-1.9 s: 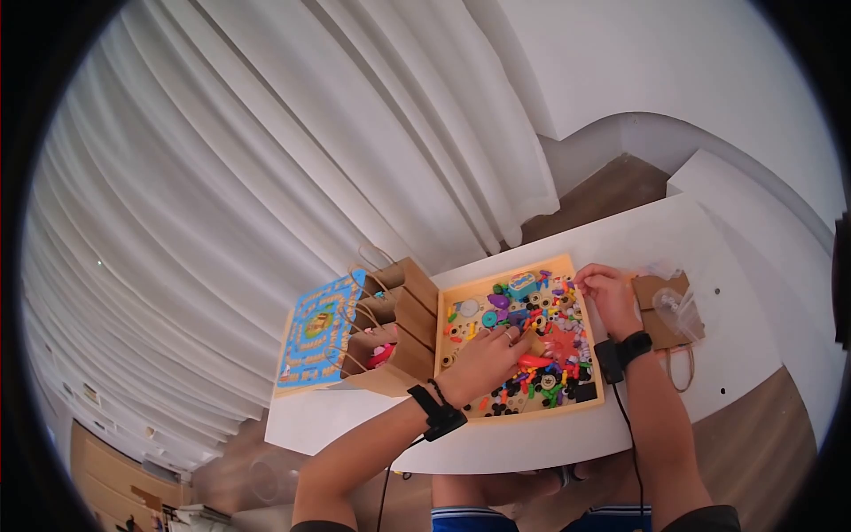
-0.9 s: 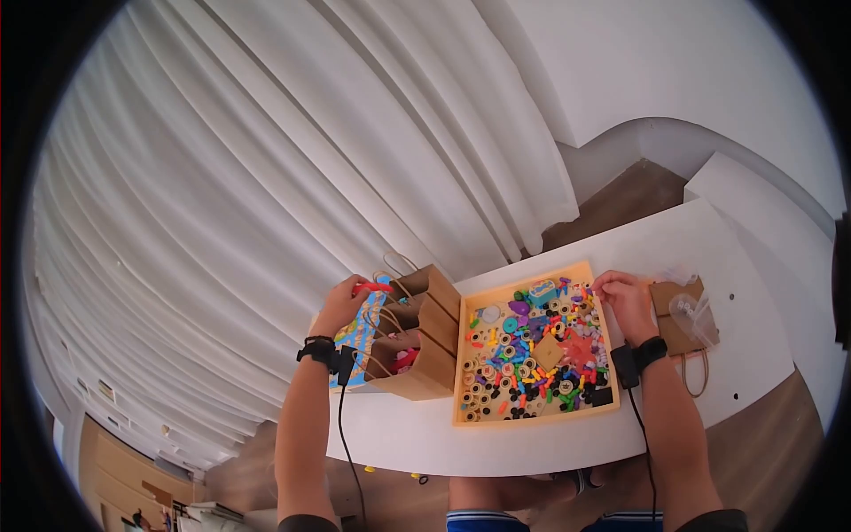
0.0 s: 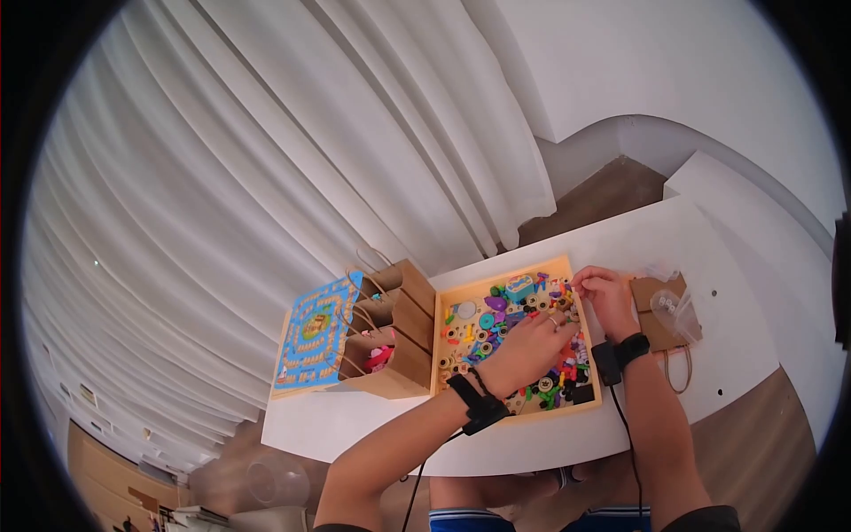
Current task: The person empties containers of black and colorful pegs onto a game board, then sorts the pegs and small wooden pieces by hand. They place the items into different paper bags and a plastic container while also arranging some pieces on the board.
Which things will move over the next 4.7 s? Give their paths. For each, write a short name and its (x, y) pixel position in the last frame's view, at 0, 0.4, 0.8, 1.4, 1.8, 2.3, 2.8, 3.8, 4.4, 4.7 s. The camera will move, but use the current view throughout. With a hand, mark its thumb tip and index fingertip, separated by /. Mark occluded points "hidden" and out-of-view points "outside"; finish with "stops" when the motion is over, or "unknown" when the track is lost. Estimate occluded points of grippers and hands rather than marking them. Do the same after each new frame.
translucent coral star-shaped toy: (561, 340) (455, 294) hidden hidden hidden hidden hidden hidden hidden hidden
purple oval toy: (496, 303) (496, 303) (496, 303) (496, 303) (496, 311) (485, 314) (471, 318) (383, 313) hidden hidden
teal round toy disc: (487, 321) (487, 321) (487, 321) (487, 321) hidden hidden hidden (358, 292) hidden hidden
left hand: (560, 351)/(570, 329) (455, 304)/(457, 288) (365, 291)/(364, 284) (481, 310)/(493, 294) (489, 320)/(492, 301) (486, 336)/(488, 314) (462, 325)/(468, 307) (344, 298)/(349, 286) (355, 282)/(360, 274) (482, 375)/(492, 356)

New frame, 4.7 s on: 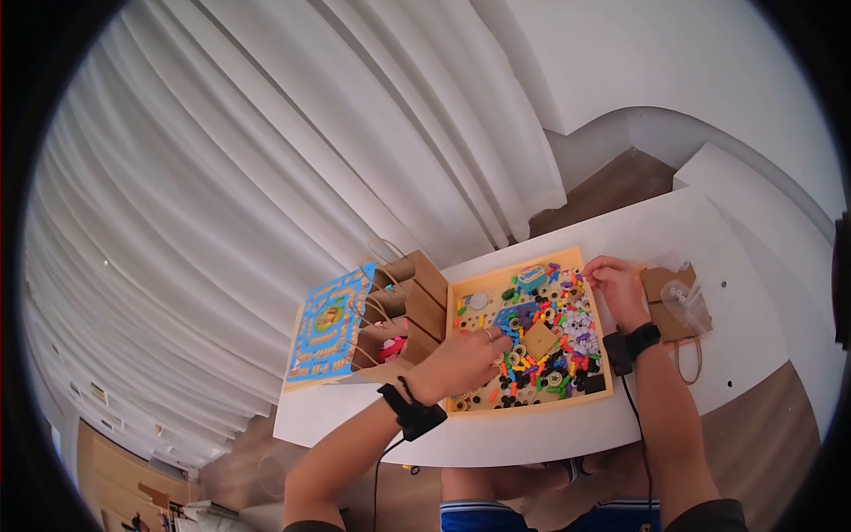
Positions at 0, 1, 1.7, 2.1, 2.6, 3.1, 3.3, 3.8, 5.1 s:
small clear round lid: (477, 301) (477, 301) (477, 301) (477, 301) (486, 298) (493, 296) (496, 299) (506, 304) hidden
left hand: (494, 365)/(504, 346) (514, 319)/(519, 308) (355, 283)/(360, 276) (445, 298)/(452, 288) (479, 303)/(484, 292) (496, 297)/(491, 289) (510, 296)/(505, 289) (510, 307)/(506, 301) (365, 278)/(370, 268)

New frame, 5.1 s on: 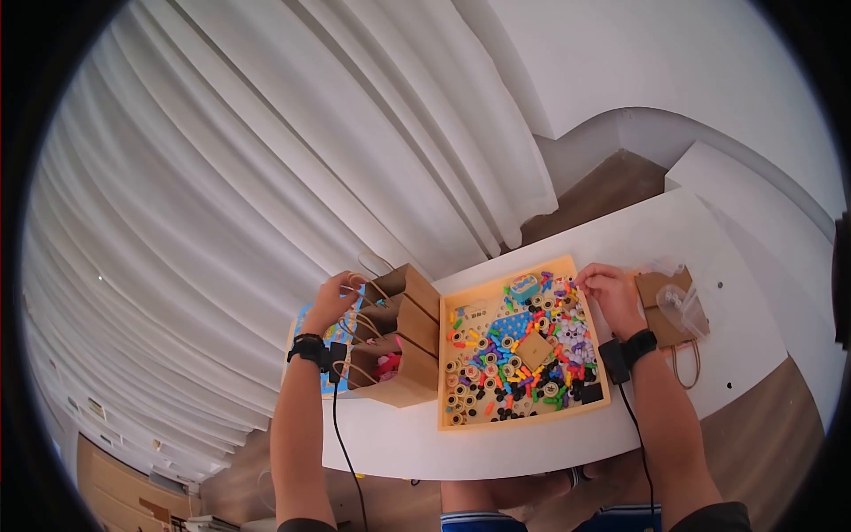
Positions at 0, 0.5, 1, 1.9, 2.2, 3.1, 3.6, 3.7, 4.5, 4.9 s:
small teal box with label: (524, 289) (524, 289) (531, 286) (536, 281) (538, 279) (360, 286) hidden hidden hidden hidden
square wooden piece: (533, 350) (533, 350) (533, 350) (533, 350) (533, 350) (533, 350) (533, 350) (533, 350) (528, 343) (362, 297)
left hand: (356, 293)/(361, 283) (420, 288)/(425, 276) (523, 304)/(523, 281) (534, 295)/(536, 279) (529, 291)/(530, 271) (346, 286)/(351, 272) (420, 345)/(419, 333) (481, 360)/(479, 340) (519, 346)/(520, 333) (350, 293)/(352, 283)

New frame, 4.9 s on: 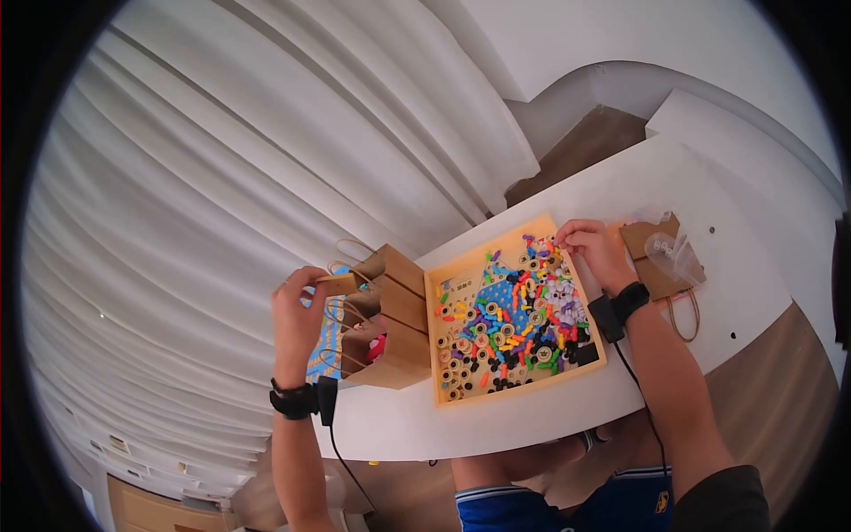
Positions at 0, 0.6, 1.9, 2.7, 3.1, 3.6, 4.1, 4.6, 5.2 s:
left hand: (325, 282)/(327, 272) (403, 317)/(405, 299) (548, 275)/(552, 252) (483, 311)/(481, 303) (490, 323)/(487, 315) (377, 293)/(380, 282) (381, 283)/(386, 271) (499, 337)/(519, 313) (445, 316)/(453, 316)
right hand: (570, 237)/(561, 245) (569, 236)/(560, 245) (568, 237)/(559, 244) (569, 238)/(560, 245) (570, 237)/(559, 245) (570, 237)/(560, 245) (570, 237)/(559, 244) (569, 237)/(559, 245) (562, 260)/(550, 243)

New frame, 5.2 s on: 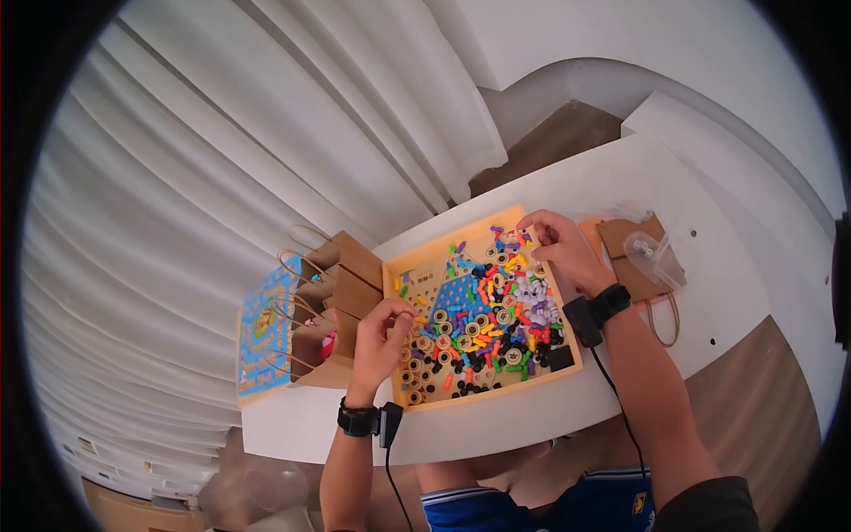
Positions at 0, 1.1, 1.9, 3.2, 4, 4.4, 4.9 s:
left hand: (406, 314)/(414, 314) (404, 311)/(396, 334) (406, 313)/(399, 336) (405, 310)/(391, 334) (404, 310)/(390, 332) (405, 313)/(396, 335) (404, 311)/(390, 332)
right hand: (536, 255)/(523, 237) (532, 249)/(522, 236) (490, 264)/(477, 247) (493, 287)/(470, 288) (505, 249)/(494, 252) (510, 254)/(501, 256) (510, 236)/(494, 233)

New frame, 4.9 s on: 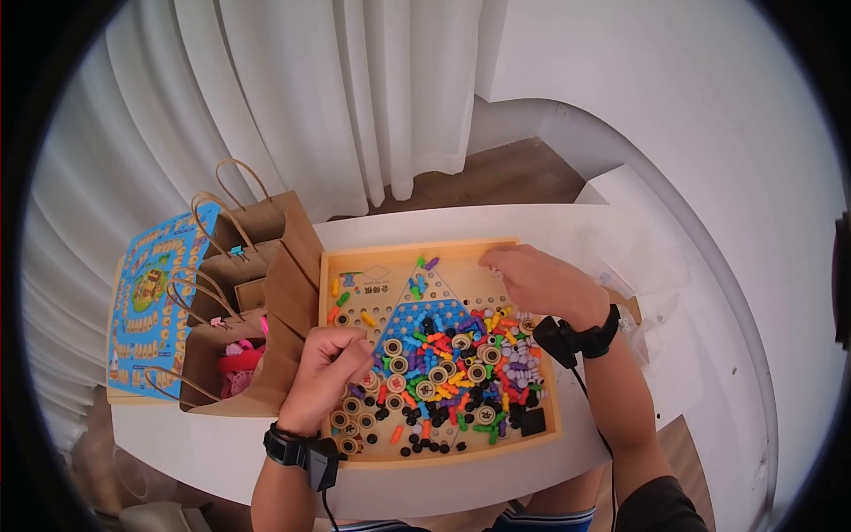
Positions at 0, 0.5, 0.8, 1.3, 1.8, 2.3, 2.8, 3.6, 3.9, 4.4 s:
left hand: (368, 342)/(340, 367) (369, 341)/(341, 369) (369, 341)/(341, 369) (369, 341)/(341, 370) (371, 343)/(352, 372) (372, 342)/(355, 368) (364, 341)/(356, 366) (372, 354)/(352, 373) (369, 357)/(354, 378) (341, 343)/(332, 375)
right hand: (511, 274)/(487, 264) (513, 277)/(497, 269) (516, 279)/(508, 277) (521, 270)/(502, 266) (507, 272)/(480, 267) (440, 298)/(398, 275) (425, 361)/(389, 337) (360, 332)/(322, 296) (367, 363)/(332, 331) (425, 351)/(376, 338)

